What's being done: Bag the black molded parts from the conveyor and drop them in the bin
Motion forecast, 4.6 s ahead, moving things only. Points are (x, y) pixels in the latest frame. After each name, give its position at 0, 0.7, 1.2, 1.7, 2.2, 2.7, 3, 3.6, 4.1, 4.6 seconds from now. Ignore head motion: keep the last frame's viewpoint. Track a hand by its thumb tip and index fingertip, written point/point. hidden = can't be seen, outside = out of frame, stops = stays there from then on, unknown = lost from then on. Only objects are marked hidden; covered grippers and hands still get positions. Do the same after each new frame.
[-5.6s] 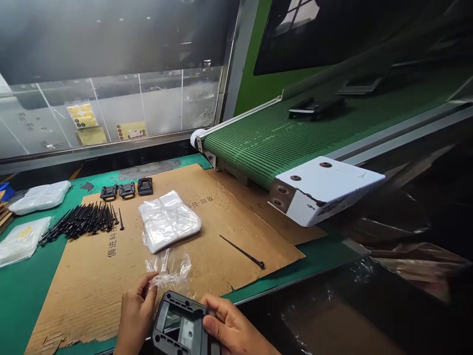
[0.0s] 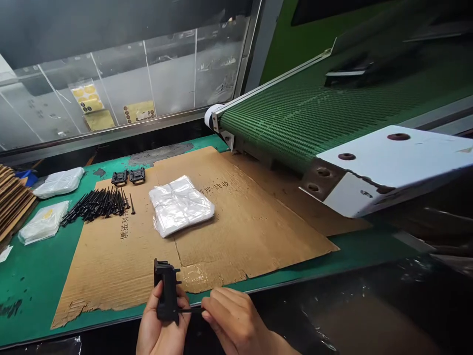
black molded plastic part: (167, 291) (186, 319) (187, 321) (183, 321) (193, 353) (181, 349) (200, 339) (186, 333) (181, 330) (174, 332)
thin black plastic rod: (201, 310) (216, 297) (217, 343) (217, 324) hidden hidden hidden (203, 317) (210, 335) (203, 285)
left hand: (163, 284)/(165, 280) (187, 309)/(193, 310) (193, 308)/(195, 303) (189, 305)/(187, 294) outside/(197, 348) (186, 344)/(187, 330) (199, 335)/(192, 297) (174, 290)/(177, 280) (171, 288)/(174, 285) unknown
right hand: (209, 309)/(208, 326) (214, 298)/(218, 318) (216, 335)/(229, 349) (216, 321)/(222, 349) (215, 325)/(232, 354) outside outside (209, 316)/(213, 335) (211, 334)/outside (205, 286)/(206, 308)

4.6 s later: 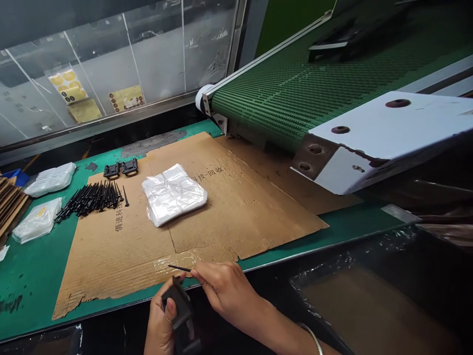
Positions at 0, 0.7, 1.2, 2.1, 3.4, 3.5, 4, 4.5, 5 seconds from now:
black molded plastic part: (169, 314) (158, 317) (194, 291) (192, 228) (195, 236) stops
thin black plastic rod: (191, 271) (258, 212) (270, 214) stops
clear plastic bag: hidden hidden hidden hidden (167, 187) (164, 185) (216, 201) (194, 262) (192, 287)
right hand: (196, 271)/(198, 291) (261, 217)/(254, 209) (198, 272)/(183, 253) (169, 208)/(168, 204) (150, 172)/(161, 180) (153, 164)/(163, 175) (207, 163)/(212, 175) (227, 264)/(199, 245) (213, 265)/(229, 276)

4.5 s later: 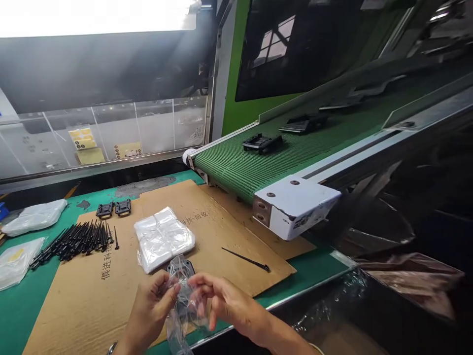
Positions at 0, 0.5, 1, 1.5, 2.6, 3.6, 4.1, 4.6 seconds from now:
black molded plastic part: (183, 279) (183, 279) (183, 279) (183, 279) (215, 297) (173, 331) (164, 299) (181, 304)
clear plastic bag: (183, 304) (181, 335) (188, 321) (161, 304) (148, 302) (165, 297) (166, 303) (196, 319)
left hand: (181, 283)/(179, 294) (171, 295)/(168, 300) (171, 306)/(171, 322) (150, 308)/(138, 296) (131, 310)/(132, 306) (155, 309)/(157, 297) (190, 325)/(192, 306) (179, 339)/(185, 319)
right hand: (209, 297)/(187, 287) (200, 305)/(214, 321) (186, 329)/(212, 339) (166, 314)/(169, 332) (214, 317)/(209, 321) (184, 336)/(177, 337) (191, 305)/(189, 290) (196, 299)/(193, 312)

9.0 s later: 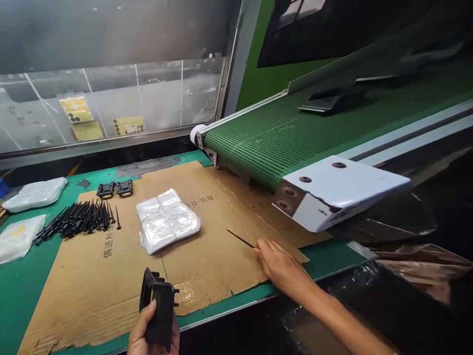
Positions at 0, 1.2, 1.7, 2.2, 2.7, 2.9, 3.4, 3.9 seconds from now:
thin black plastic rod: (251, 246) (209, 324) outside (224, 324) hidden hidden hidden hidden
black molded plastic part: (158, 308) (181, 337) (184, 351) (189, 349) outside outside outside outside
left hand: (158, 302)/(155, 300) (181, 326)/(178, 306) (183, 334)/(182, 310) (186, 340)/(176, 306) outside/(180, 346) outside/(179, 347) outside/(171, 338) outside/(183, 314)
right hand: (252, 247)/(253, 258) (209, 324)/(216, 348) outside (215, 328)/outside outside outside outside outside

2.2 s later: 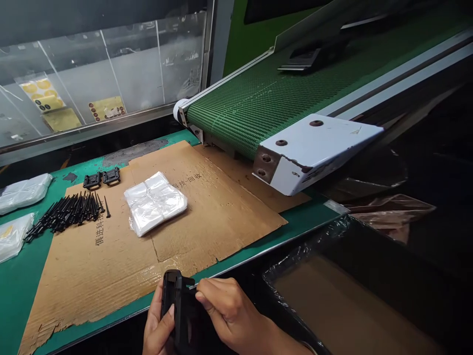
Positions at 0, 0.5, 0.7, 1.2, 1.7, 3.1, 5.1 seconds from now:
thin black plastic rod: (196, 287) hidden hidden hidden hidden (192, 303) (206, 223)
black molded plastic part: (177, 311) (181, 341) (180, 343) (173, 339) (186, 332) (169, 314) (161, 285)
left hand: (174, 304)/(166, 278) (167, 339)/(170, 309) (163, 341)/(169, 310) (158, 331)/(162, 304) (179, 316)/(170, 283) (166, 303)/(165, 271) unknown
right hand: (196, 291)/(206, 317) (194, 314)/(213, 336) (193, 318)/(215, 338) outside outside/(201, 345) (193, 293)/(201, 320) (167, 286)/(162, 280)

